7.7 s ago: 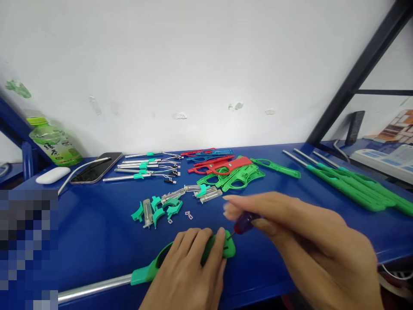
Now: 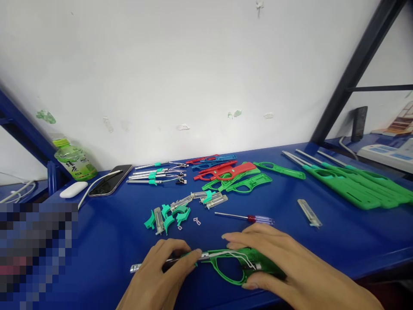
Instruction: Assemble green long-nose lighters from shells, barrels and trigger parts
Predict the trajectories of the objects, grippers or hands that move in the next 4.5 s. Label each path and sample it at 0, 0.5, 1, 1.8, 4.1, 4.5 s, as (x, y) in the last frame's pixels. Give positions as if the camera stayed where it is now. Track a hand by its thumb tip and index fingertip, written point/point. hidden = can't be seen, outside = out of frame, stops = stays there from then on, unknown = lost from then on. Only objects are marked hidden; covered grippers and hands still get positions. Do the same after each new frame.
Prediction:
teal plastic trigger: (183, 216) (183, 216) (183, 216) (183, 214) (235, 262) (237, 262)
left hand: (185, 269)/(202, 251) (181, 270)/(207, 247) (181, 268)/(202, 250) (182, 217)/(184, 217) (213, 267)/(228, 252) (214, 263)/(229, 255)
right hand: (244, 287)/(225, 242) (242, 287)/(222, 245) (251, 268)/(252, 265) (249, 267)/(249, 269) (252, 267)/(252, 270) (252, 266)/(251, 268)

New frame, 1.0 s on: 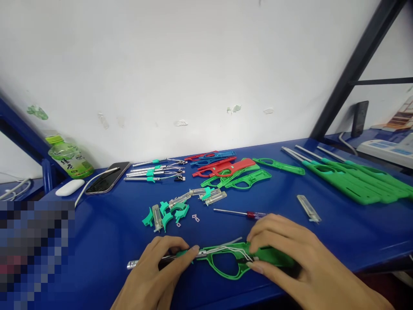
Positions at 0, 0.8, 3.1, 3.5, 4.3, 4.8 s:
teal plastic trigger: (181, 213) (181, 211) (234, 259) (235, 258) (235, 255) (235, 254)
left hand: (179, 265)/(200, 247) (180, 214)/(182, 214) (212, 264)/(226, 249) (212, 260)/(227, 251) (205, 255)/(229, 245) (201, 248)/(228, 243)

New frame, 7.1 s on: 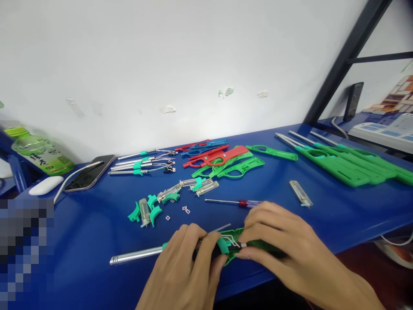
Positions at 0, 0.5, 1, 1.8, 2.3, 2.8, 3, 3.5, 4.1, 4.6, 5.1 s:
purple-handled screwdriver: (241, 203) (241, 203) (241, 203) (241, 203) (241, 203) (241, 203) (241, 203) (241, 203) (219, 212) (214, 226) (216, 221)
left hand: (213, 255)/(219, 237) (214, 254)/(220, 239) (211, 258)/(220, 234) (208, 258)/(221, 234) (180, 247)/(187, 231) (178, 252)/(196, 242) (186, 252)/(194, 252) (190, 244)/(209, 235) (193, 244)/(211, 232) (195, 244)/(209, 231) (195, 243)/(207, 234)
right hand: (238, 251)/(242, 249) (238, 249)/(242, 255) (243, 251)/(245, 259) (248, 255)/(242, 253) (243, 257)/(240, 254) (243, 256)/(239, 253) (243, 251)/(237, 246) (240, 240)/(224, 220) (231, 226)/(219, 241) (234, 226)/(215, 236) (231, 230)/(216, 234)

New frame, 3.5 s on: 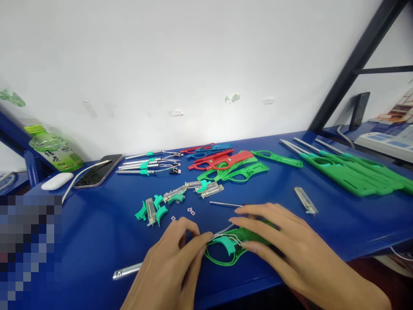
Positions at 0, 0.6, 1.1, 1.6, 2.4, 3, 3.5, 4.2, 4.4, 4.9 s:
purple-handled screwdriver: (232, 206) (223, 215) (219, 229) (222, 223) stops
green lighter shell half: (243, 239) (241, 246) (240, 247) (240, 248) (240, 238) stops
left hand: (195, 244)/(214, 236) (199, 244)/(216, 233) (200, 244)/(215, 233) (200, 243)/(213, 235) (199, 243)/(210, 239) (198, 247)/(210, 241) (188, 253)/(211, 238) (190, 249)/(212, 239) (196, 248)/(214, 237) (201, 243)/(214, 237)
right hand: (245, 242)/(229, 222) (235, 228)/(224, 243) (239, 229)/(221, 238) (236, 232)/(221, 236) (230, 253)/(234, 259) (232, 256)/(233, 260) (233, 254)/(233, 259) (235, 254)/(234, 260) (234, 256)/(232, 261) (234, 254)/(231, 258)

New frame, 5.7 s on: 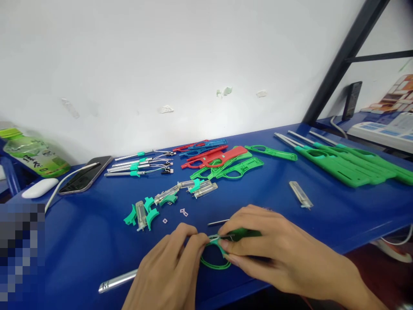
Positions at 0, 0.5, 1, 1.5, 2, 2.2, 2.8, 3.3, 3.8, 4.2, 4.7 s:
green lighter shell half: (237, 238) (237, 237) (236, 238) (233, 253) (237, 247) (238, 246) stops
clear plastic gas tank: (206, 189) (206, 189) (206, 189) (206, 189) (206, 189) (206, 189) (206, 189) (206, 192) (234, 195) (231, 205) (240, 202)
left hand: (188, 253)/(207, 241) (190, 257)/(211, 239) (196, 245)/(212, 234) (185, 252)/(211, 236) (187, 254)/(208, 236) (186, 255)/(207, 235) (148, 216)/(156, 213) (159, 216)/(164, 224) (157, 218)/(161, 223) (157, 217)/(164, 226) (163, 215)/(169, 221)
right hand: (228, 257)/(222, 260) (228, 257)/(223, 260) (228, 256)/(222, 257) (231, 246)/(215, 240) (233, 240)/(219, 237) (233, 232)/(222, 231) (230, 208)/(213, 204) (206, 194)/(208, 191) (238, 194)/(231, 192) (238, 208)/(222, 202) (248, 200)/(237, 211)

